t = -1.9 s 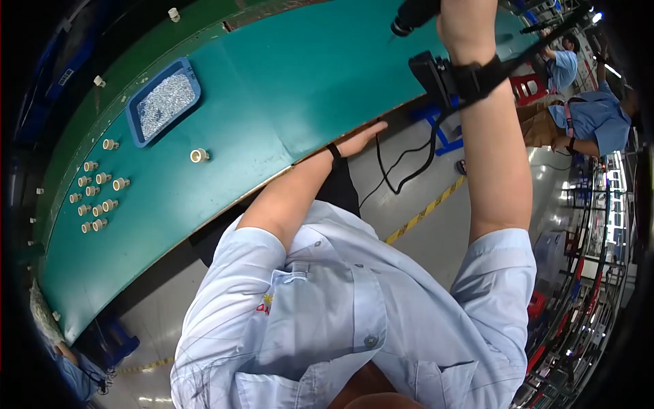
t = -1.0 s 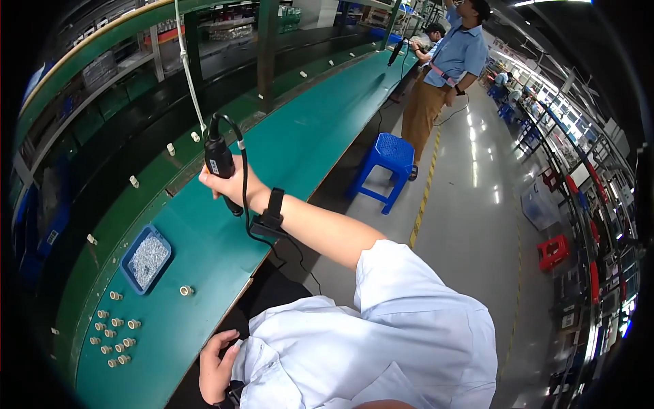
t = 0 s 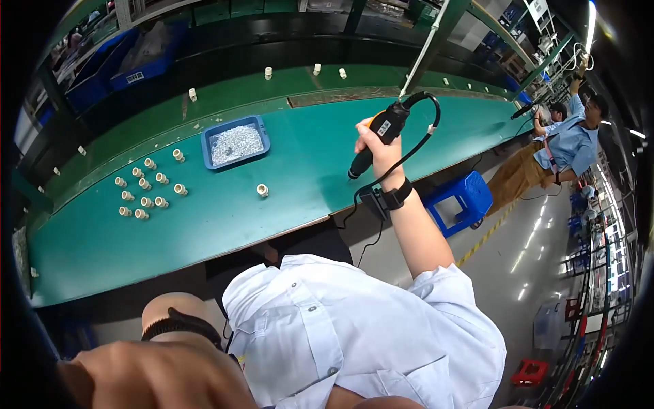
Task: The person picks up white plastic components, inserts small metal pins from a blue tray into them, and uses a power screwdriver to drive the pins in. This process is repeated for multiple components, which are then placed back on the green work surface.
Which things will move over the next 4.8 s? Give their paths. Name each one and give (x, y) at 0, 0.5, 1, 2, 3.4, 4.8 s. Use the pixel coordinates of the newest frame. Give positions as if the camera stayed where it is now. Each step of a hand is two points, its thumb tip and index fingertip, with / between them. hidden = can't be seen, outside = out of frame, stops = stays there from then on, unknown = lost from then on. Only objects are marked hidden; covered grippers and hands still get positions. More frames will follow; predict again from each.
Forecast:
black and orange power screwdriver: (380, 135) (376, 132) (361, 138) stops
white plastic socket: (317, 70) (317, 70) (317, 70) (331, 72) (182, 178) (182, 178)
white plastic socket: (268, 73) (268, 73) (268, 73) (268, 73) (268, 73) (183, 146)
right hand: (358, 129)/(359, 127) (359, 130)/(353, 121) (373, 88)/(347, 78) (331, 77)/(329, 73) (201, 140)/(202, 131) (193, 154)/(188, 149)

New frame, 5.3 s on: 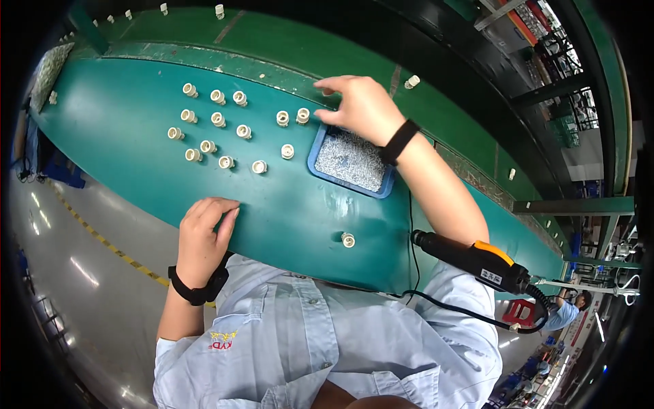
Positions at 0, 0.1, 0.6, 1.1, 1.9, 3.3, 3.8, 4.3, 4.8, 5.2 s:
black and orange power screwdriver: (473, 261) (473, 261) (473, 261) (473, 261) (473, 261) (495, 284) (495, 274) (484, 268) (476, 280) (458, 303)
white plastic socket: (412, 82) (415, 83) (425, 89) (428, 93) (316, 182) (291, 177) stops
right hand: (326, 107)/(325, 88) (368, 80)/(371, 63) (422, 93)/(426, 78) (426, 97)/(428, 87) (323, 185)/(317, 174) (499, 324)/(515, 275) (499, 297)/(509, 251) (493, 280)/(492, 247) (527, 295)/(521, 269) (492, 339)/(496, 302)

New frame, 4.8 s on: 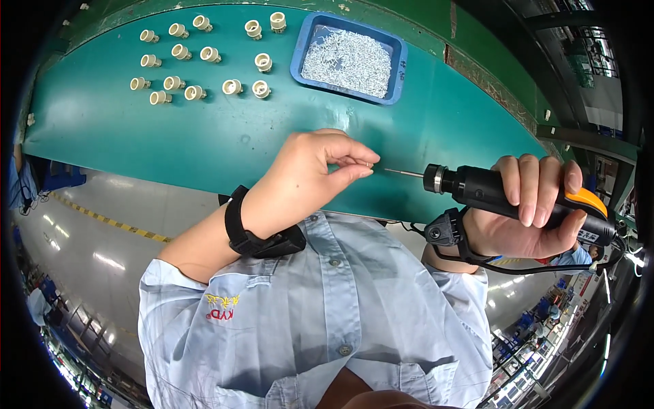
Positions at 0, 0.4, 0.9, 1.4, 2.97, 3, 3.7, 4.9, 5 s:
black and orange power screwdriver: (521, 199) (503, 238) (497, 232) (475, 206) (504, 209) (510, 208) (529, 186) (505, 231) (502, 234)
white plastic socket: hidden hidden hidden (354, 159) (362, 149) (365, 148) (372, 149) stops
small silver screw: (370, 166) (372, 180) (374, 169) hidden hidden hidden hidden hidden hidden
left hand: (366, 165)/(371, 155) (363, 181)/(365, 170) (368, 173)/(376, 152) (357, 170)/(362, 153) (367, 167)/(376, 148) (369, 164)/(378, 144) (361, 64)/(355, 67) (371, 183)/(371, 176) (369, 187)/(368, 180)
right hand: (582, 229)/(576, 189) (543, 290)/(550, 235) (519, 287)/(527, 217) (468, 238)/(479, 173) (530, 244)/(536, 180) (546, 252)/(557, 188) (576, 205)/(566, 167) (545, 283)/(546, 226) (540, 291)/(546, 231)

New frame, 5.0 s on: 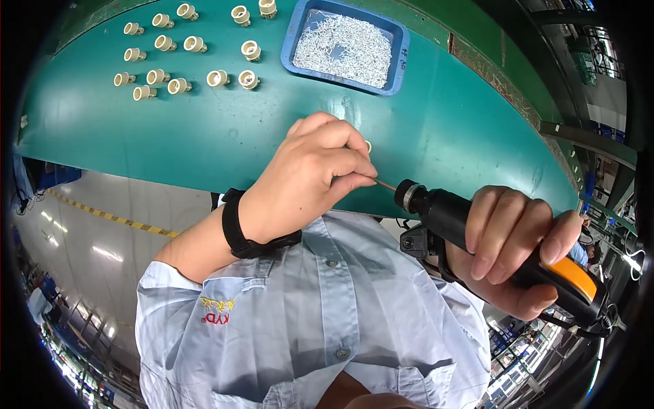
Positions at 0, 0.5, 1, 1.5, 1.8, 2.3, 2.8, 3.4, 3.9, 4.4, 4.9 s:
black and orange power screwdriver: (506, 245) (497, 241) (485, 194) (467, 184) (467, 178) (533, 230) (528, 236) (530, 223) (524, 208) (522, 212) (528, 206)
white plastic socket: (368, 146) (368, 146) (359, 149) (358, 150) (358, 147) (414, 74) (469, 6) stops
left hand: (363, 185)/(362, 178) (361, 182)/(365, 169) (360, 158)/(364, 142) (360, 160)/(365, 145) (360, 156)/(365, 143) (437, 11)/(445, 7) outside (362, 148)/(377, 135) (361, 146)/(375, 121) (356, 64)/(354, 59) (364, 73)/(369, 69)
right hand: (541, 315)/(555, 252) (526, 306)/(536, 239) (486, 215)/(478, 150) (463, 191)/(449, 150) (462, 191)/(452, 143) (540, 248)/(535, 214) (526, 238)/(523, 215) (532, 226)/(524, 192) (527, 205)/(519, 167) (524, 215)/(517, 177) (540, 220)/(532, 166)

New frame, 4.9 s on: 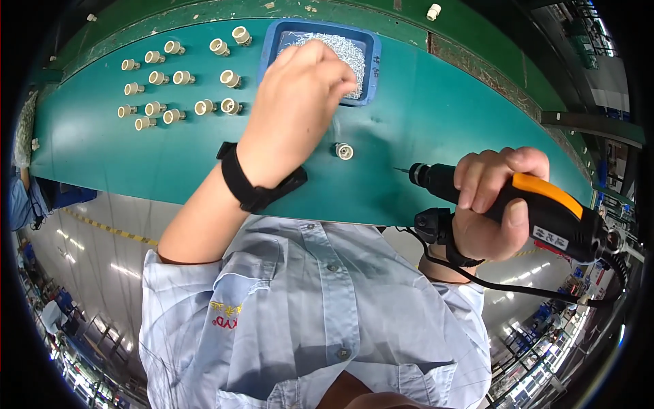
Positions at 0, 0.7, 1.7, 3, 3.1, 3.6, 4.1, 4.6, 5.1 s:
black and orange power screwdriver: (508, 206) (483, 238) (420, 175) (506, 215) (506, 217) (488, 247) (473, 236) (467, 228) (445, 191)
left hand: (338, 86)/(342, 81) (352, 185)/(353, 172) (353, 163)/(356, 145) (335, 55)/(339, 52) (338, 57)/(342, 53) (355, 184)/(357, 173) (352, 183)/(358, 173) (349, 182)/(354, 168) (351, 168)/(357, 147)
right hand: (520, 220)/(513, 160) (518, 310)/(523, 234) (409, 189)/(413, 144) (524, 234)/(519, 183) (525, 248)/(521, 186) (528, 319)/(537, 251) (509, 300)/(507, 218) (507, 297)/(507, 209) (455, 210)/(441, 140)

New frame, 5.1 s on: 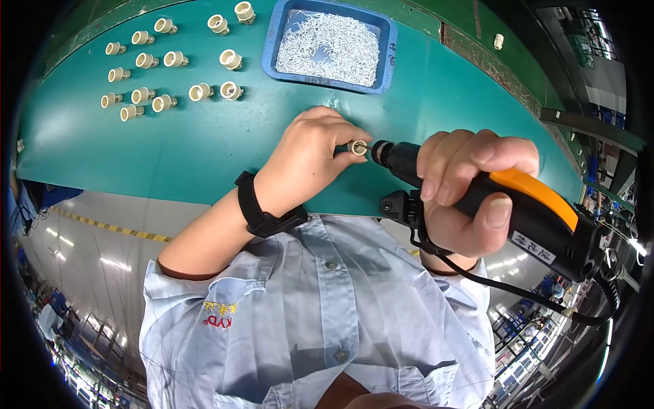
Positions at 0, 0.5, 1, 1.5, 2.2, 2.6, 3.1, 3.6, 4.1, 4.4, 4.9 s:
black and orange power screwdriver: (490, 202) (478, 194) (509, 212) (535, 239) (530, 233) (522, 229) (520, 226) (519, 226) (524, 220) (526, 217) (532, 251)
white plastic socket: (358, 147) (355, 146) (367, 153) outside outside hidden hidden hidden hidden hidden hidden
left hand: (359, 158)/(367, 138) (361, 159)/(370, 142) (364, 154)/(376, 133) outside (407, 141)/(418, 133) (341, 151)/(354, 136) (359, 159)/(366, 136) (347, 61)/(343, 58) (341, 49)/(333, 51) (344, 54)/(331, 54) (360, 157)/(363, 148)
right hand: (502, 224)/(485, 149) (463, 196)/(455, 141) (520, 239)/(516, 177) (537, 251)/(535, 220) (536, 237)/(532, 205) (522, 233)/(516, 193) (523, 231)/(516, 187) (523, 232)/(518, 186) (529, 230)/(524, 176) (533, 227)/(525, 166) (560, 309)/(577, 243)

